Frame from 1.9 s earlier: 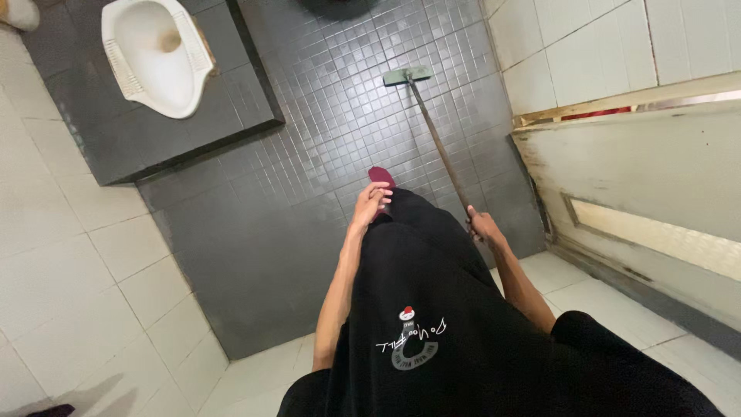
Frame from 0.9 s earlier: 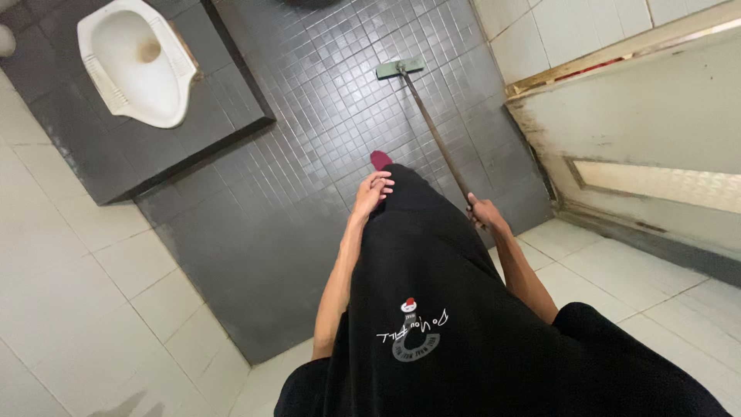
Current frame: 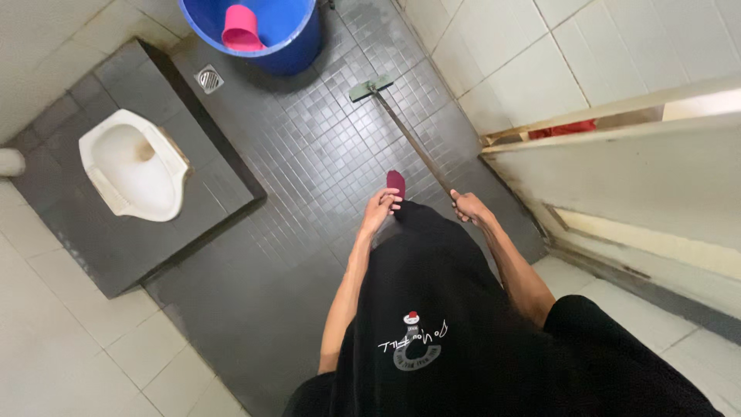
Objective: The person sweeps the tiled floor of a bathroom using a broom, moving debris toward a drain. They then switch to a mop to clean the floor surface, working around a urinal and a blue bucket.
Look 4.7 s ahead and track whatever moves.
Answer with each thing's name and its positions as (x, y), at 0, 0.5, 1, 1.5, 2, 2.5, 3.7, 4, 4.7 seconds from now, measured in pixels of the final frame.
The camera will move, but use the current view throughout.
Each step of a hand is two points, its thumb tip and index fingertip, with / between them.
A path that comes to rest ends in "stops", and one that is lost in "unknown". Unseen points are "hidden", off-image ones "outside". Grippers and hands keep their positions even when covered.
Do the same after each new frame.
long-handled green floor scrub brush: (415, 144) (416, 87) (419, 82) (442, 111) (436, 78) (461, 124) (448, 159) (427, 193) (333, 178)
left hand: (392, 194)/(399, 189) (387, 171)/(393, 164) (389, 171)/(395, 164) (397, 168)/(403, 163) (410, 164)/(417, 160) (428, 156)/(436, 153) (462, 187)/(478, 175) (444, 217)/(454, 212) (370, 227)/(375, 222)
right hand: (450, 187)/(454, 205) (450, 124)/(455, 143) (458, 124)/(462, 142) (481, 159)/(485, 179) (460, 122)/(459, 133) (495, 174)/(503, 195) (484, 205)/(494, 233) (468, 236)/(479, 259) (366, 199)/(376, 215)

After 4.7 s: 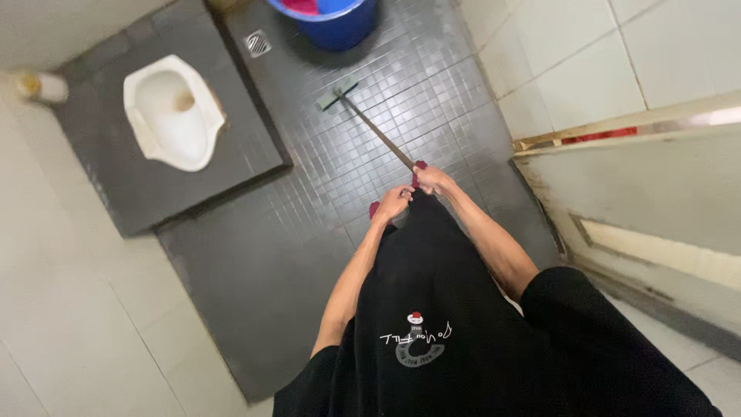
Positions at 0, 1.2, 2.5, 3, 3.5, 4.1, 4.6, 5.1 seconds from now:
long-handled green floor scrub brush: (382, 137) (366, 175) (355, 200) (315, 228) (304, 246) (308, 270) (285, 285) (311, 267)
left hand: (410, 192)/(415, 189) (407, 200)/(408, 197) (402, 219)/(411, 213) (367, 224)/(372, 222) (358, 240)/(362, 231) (354, 254)/(361, 242) (324, 266)/(328, 262) (357, 255)/(362, 241)
right hand: (411, 164)/(418, 181) (400, 209)/(405, 220) (413, 221)/(430, 233) (367, 230)/(389, 235) (358, 238)/(382, 241) (359, 251)/(380, 250) (329, 267)/(348, 266) (363, 248)/(385, 246)

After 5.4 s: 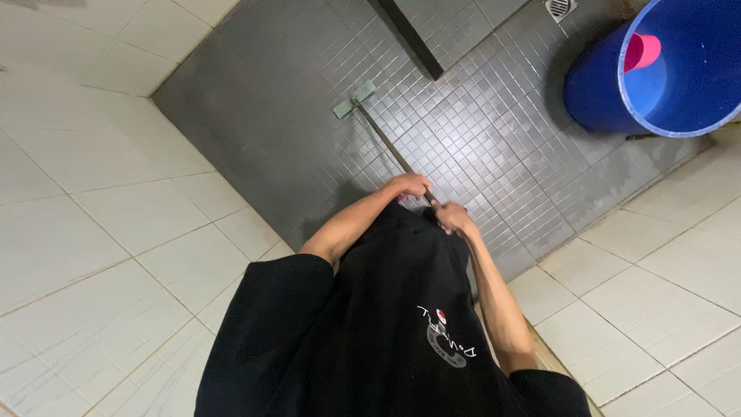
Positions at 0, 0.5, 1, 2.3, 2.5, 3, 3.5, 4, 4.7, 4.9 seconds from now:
long-handled green floor scrub brush: (394, 152) (398, 145) (460, 191) (525, 269) (540, 270) (606, 269) (614, 257) (552, 221) (454, 175) (416, 168)
left hand: (421, 193)/(432, 193) (424, 184)/(431, 183) (464, 247)/(469, 251) (479, 309)/(481, 312) (491, 310)/(495, 311) (540, 297)/(562, 298) (543, 276)/(555, 279) (539, 263)/(540, 263) (469, 215)/(476, 214) (440, 199)/(445, 197)
right hand: (432, 202)/(443, 225) (428, 187)/(436, 210) (467, 258)/(459, 276) (482, 307)/(465, 311) (498, 308)/(480, 312) (570, 297)/(552, 298) (577, 288)/(558, 290) (534, 284)/(519, 296) (483, 223)/(492, 246) (450, 205)/(463, 225)

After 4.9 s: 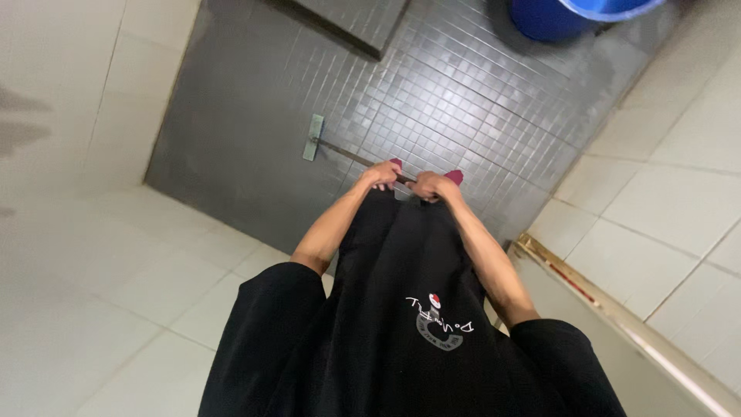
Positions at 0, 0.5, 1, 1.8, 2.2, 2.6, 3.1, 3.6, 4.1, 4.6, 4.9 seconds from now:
long-handled green floor scrub brush: (361, 161) (317, 183) (371, 163) (364, 203) (343, 251) (332, 273) (344, 224) (381, 208) (343, 253) (350, 276) (363, 248)
left hand: (395, 181)/(403, 177) (356, 192)/(366, 183) (405, 196)/(417, 191) (412, 216)/(410, 219) (375, 242)/(379, 246) (367, 260)/(371, 263) (391, 246)/(394, 229) (413, 240)/(421, 226) (389, 251)/(391, 256) (393, 258)/(399, 251) (407, 244)/(415, 232)
right hand: (405, 184)/(425, 197) (363, 191)/(383, 198) (419, 200)/(432, 217) (420, 220)/(439, 231) (385, 246)/(408, 247) (375, 261)/(397, 259) (401, 247)/(416, 258) (423, 245)/(429, 260) (401, 259)/(421, 264) (400, 261)/(421, 258) (419, 245)/(445, 247)

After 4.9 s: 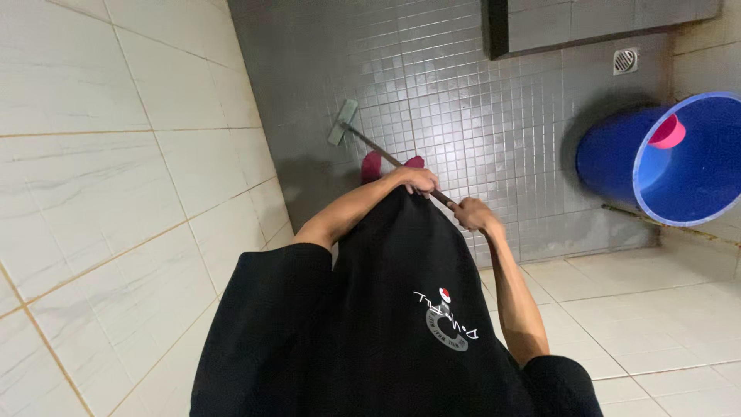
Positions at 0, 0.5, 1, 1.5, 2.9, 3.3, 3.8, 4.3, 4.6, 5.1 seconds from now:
long-handled green floor scrub brush: (394, 161) (461, 160) (453, 168) (426, 110) (361, 33) (346, 4) outside (304, 0) (304, 38) (302, 25)
left hand: (427, 194)/(437, 192) (473, 208)/(483, 209) (472, 214)/(483, 216) (440, 161)/(450, 145) (390, 72)/(391, 86) (364, 35)/(372, 49) outside/(330, 7) (321, 44)/(329, 66) (320, 81)/(326, 96) (318, 78)/(324, 91)
right hand: (448, 202)/(463, 222) (491, 223)/(490, 241) (489, 232)/(487, 251) (454, 162)/(452, 182) (379, 79)/(378, 92) (412, 85)/(404, 101) (453, 111)/(445, 123) (420, 85)/(416, 93) (390, 93)/(389, 102) (392, 96)/(392, 105)

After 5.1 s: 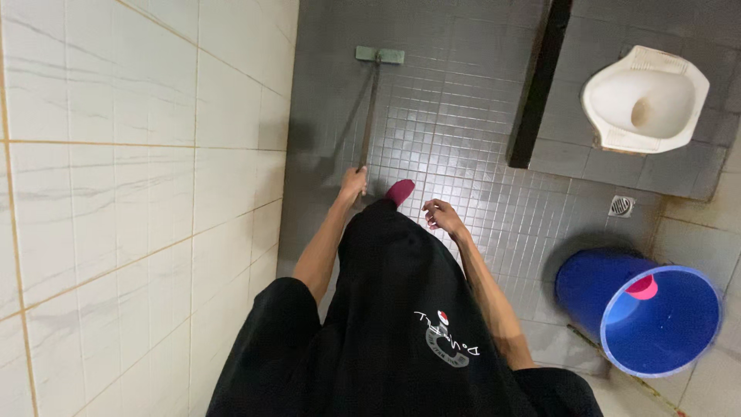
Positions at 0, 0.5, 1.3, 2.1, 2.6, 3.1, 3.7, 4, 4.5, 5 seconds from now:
long-handled green floor scrub brush: (369, 118) (374, 86) (349, 139) (346, 88) (339, 144) (343, 158) (386, 68) (406, 60) (406, 115) (421, 108)
left hand: (366, 164)/(367, 176) (374, 125)/(375, 140) (345, 193)/(344, 206) (345, 133)/(343, 144) (337, 197)/(336, 211) (343, 202)/(339, 217) (380, 109)/(375, 119) (397, 97)/(393, 107) (386, 159)/(378, 171) (399, 148)/(389, 163)
right hand: (426, 203)/(422, 210) (430, 203)/(426, 210) (425, 204)/(421, 209) (436, 209)/(432, 213) (432, 203)/(426, 208) (427, 200)/(423, 206) (440, 199)/(435, 208) (456, 196)/(448, 204) (475, 202)/(467, 210) (481, 220)/(472, 227)

